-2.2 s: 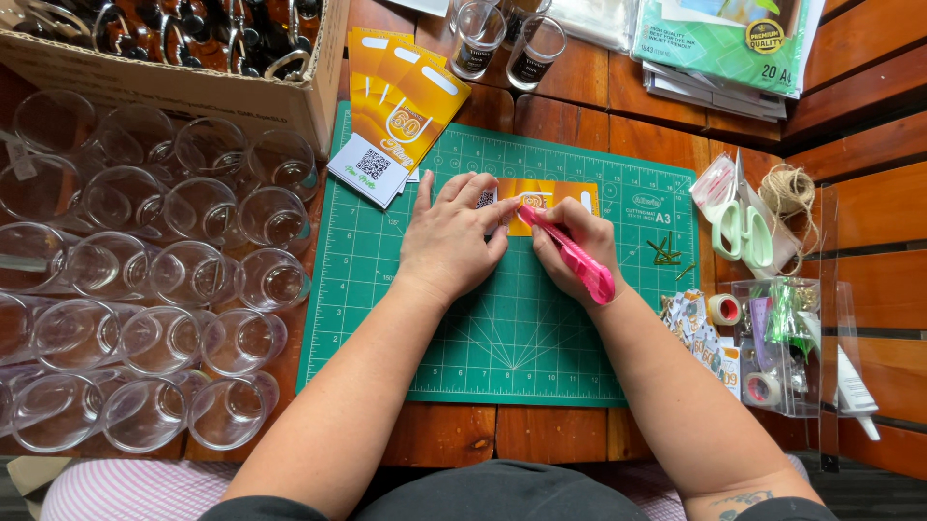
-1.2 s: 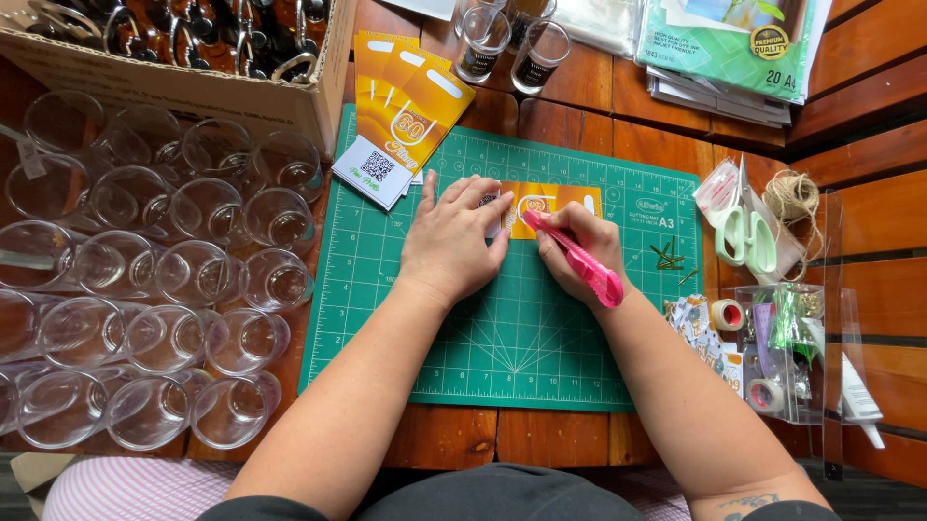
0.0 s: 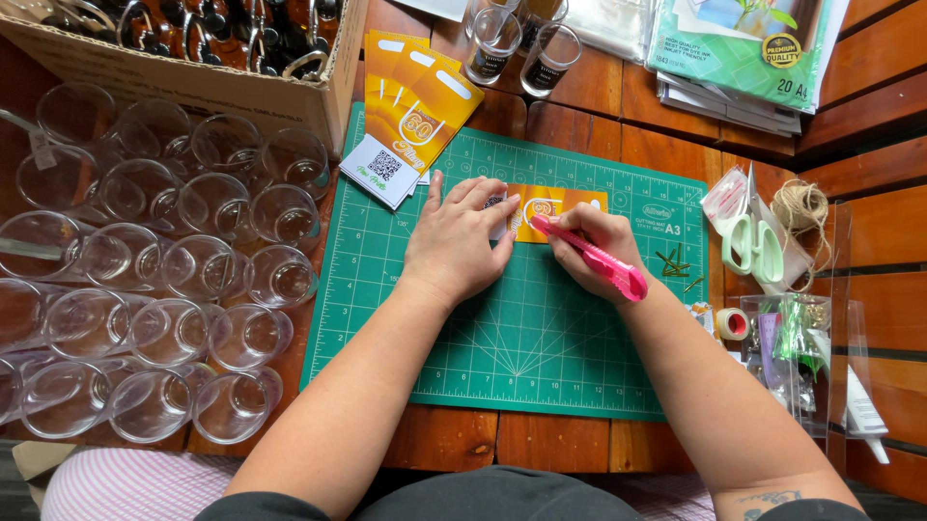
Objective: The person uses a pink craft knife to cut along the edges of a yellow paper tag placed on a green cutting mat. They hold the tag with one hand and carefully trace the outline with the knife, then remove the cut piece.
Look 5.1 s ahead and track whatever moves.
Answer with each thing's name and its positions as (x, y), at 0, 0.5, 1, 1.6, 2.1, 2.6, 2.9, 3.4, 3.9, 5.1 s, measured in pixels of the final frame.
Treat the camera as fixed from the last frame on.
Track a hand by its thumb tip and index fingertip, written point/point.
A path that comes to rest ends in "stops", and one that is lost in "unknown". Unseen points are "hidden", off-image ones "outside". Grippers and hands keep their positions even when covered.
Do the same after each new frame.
pink craft knife: (591, 256) (594, 254) (598, 250) (602, 246) (603, 245) (603, 245) (605, 242) (607, 242) (609, 241) (576, 252)
right hand: (550, 240)/(559, 233) (550, 241)/(559, 233) (556, 243)/(563, 235) (558, 241)/(563, 232) (560, 239)/(564, 234) (560, 240)/(564, 235) (559, 239)/(563, 233) (559, 237)/(562, 233) (560, 235)/(559, 231) (543, 223)/(549, 210)

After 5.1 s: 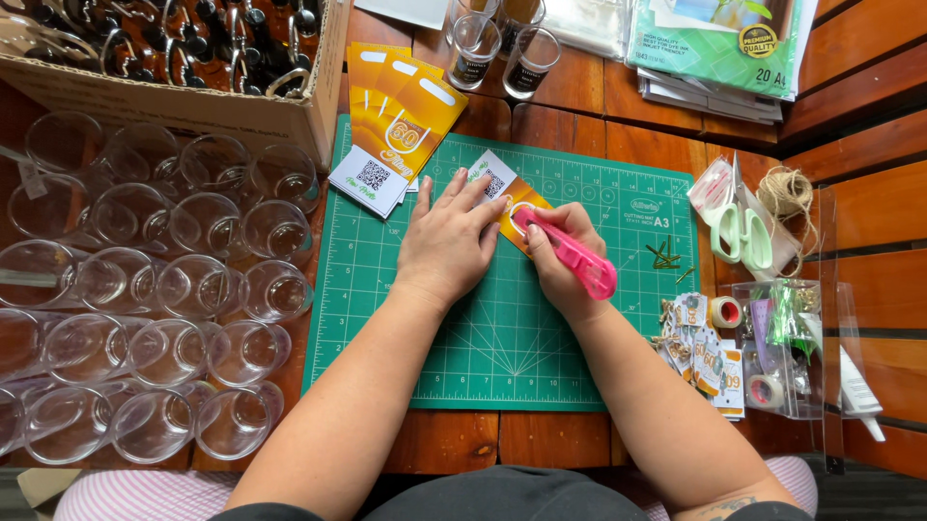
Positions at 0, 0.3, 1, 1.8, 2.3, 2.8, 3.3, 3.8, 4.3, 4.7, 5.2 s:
pink craft knife: (566, 250) (560, 256) (557, 258) (554, 261) (553, 264) (558, 264) (561, 266) (564, 265) (569, 265) (570, 263) (574, 259)
right hand: (532, 224)/(538, 211) (527, 229)/(535, 217) (527, 231)/(535, 222) (525, 235)/(535, 226) (523, 238)/(533, 230) (525, 237)/(535, 231) (525, 239)/(537, 232) (527, 241)/(536, 233) (529, 240)/(537, 233) stops

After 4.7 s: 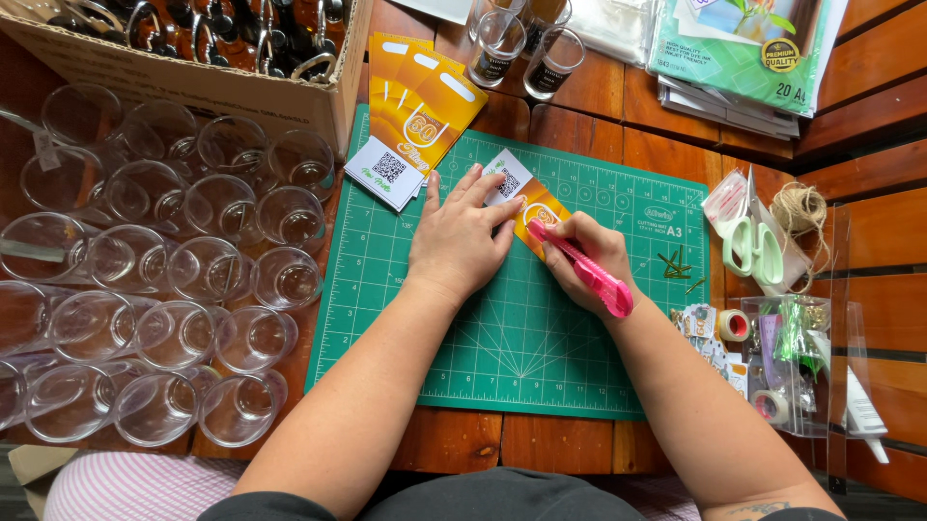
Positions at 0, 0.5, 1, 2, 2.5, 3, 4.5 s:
pink craft knife: (582, 268) (587, 264) (590, 265) (615, 243) (595, 257) (586, 263) (583, 268)
left hand: (512, 224)/(523, 206) (511, 225)/(522, 205) (514, 224)/(522, 206) (514, 225)/(521, 196) (536, 251)/(526, 199) (541, 266)/(532, 198) (544, 263)/(536, 202)
right hand: (544, 245)/(553, 239) (547, 247)/(555, 240) (549, 249)/(557, 243) (577, 216)/(584, 202) (564, 230)/(571, 220) (556, 234)/(563, 226) (551, 241)/(563, 236)

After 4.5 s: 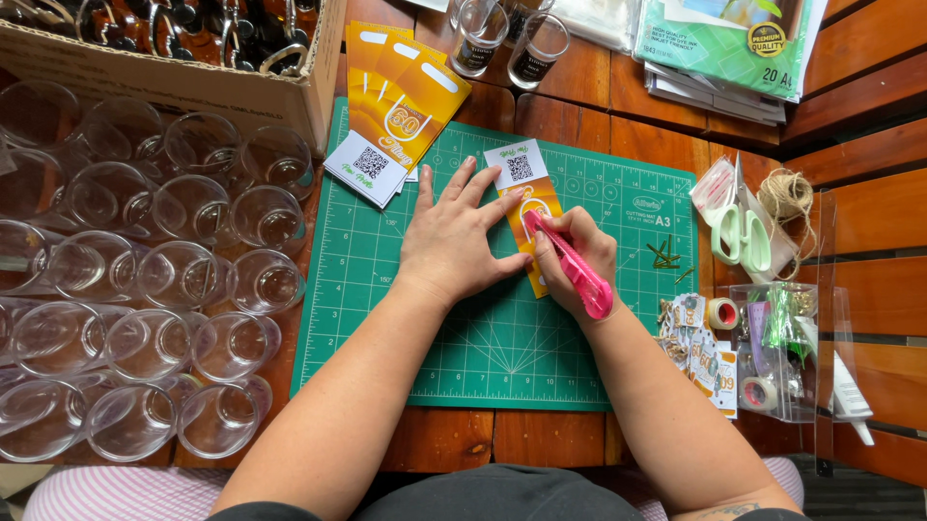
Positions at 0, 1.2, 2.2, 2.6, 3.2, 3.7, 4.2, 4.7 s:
pink craft knife: (571, 262) (569, 267) (569, 274) (571, 278) (575, 283) (576, 286) (578, 291) (578, 294)
right hand: (539, 235)/(550, 229) (538, 240)/(550, 235) (540, 248)/(550, 243) (542, 252)/(552, 247) (543, 254)/(552, 251) stops

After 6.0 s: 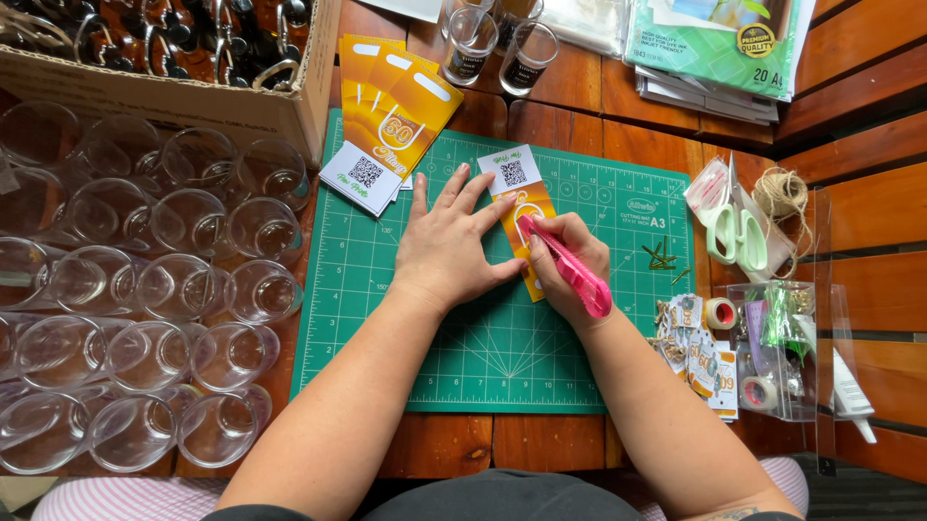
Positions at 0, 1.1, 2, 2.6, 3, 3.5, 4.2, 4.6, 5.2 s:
pink craft knife: (568, 263) (562, 268) (563, 274) (564, 277) (567, 280) (569, 285) (569, 289) (570, 291) (573, 296)
right hand: (531, 236)/(535, 222) (530, 241)/(538, 233) (531, 247)/(540, 240) (532, 249)/(540, 244) (534, 251)/(541, 247) (536, 257)/(543, 252) (537, 259)/(544, 254) stops

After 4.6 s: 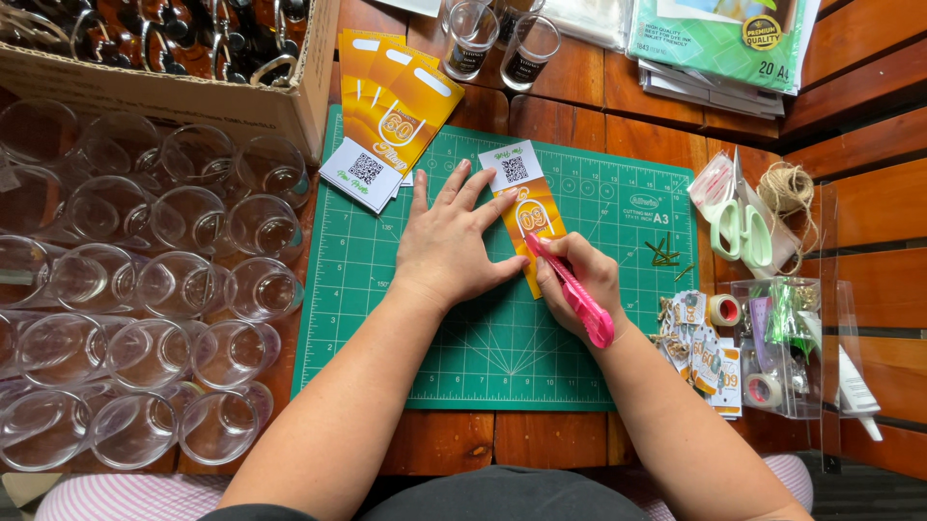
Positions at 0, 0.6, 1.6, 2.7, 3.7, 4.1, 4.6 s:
pink craft knife: (572, 288) (575, 294) (645, 259) (658, 245) (612, 248) (597, 277) (591, 279)
yellow paper tag with QR code: (529, 216) (528, 216) (531, 217) (527, 223) (507, 222) stops
left hand: (523, 263)/(515, 195) (524, 262)/(515, 195) (522, 264)/(517, 196) (534, 262)/(536, 197) (523, 246)/(527, 230) stops
right hand: (540, 260)/(545, 253) (540, 261)/(546, 258) (615, 232)/(621, 213) (646, 214)/(636, 202) (574, 222)/(576, 203) (558, 247)/(563, 234) (555, 249)/(559, 237)

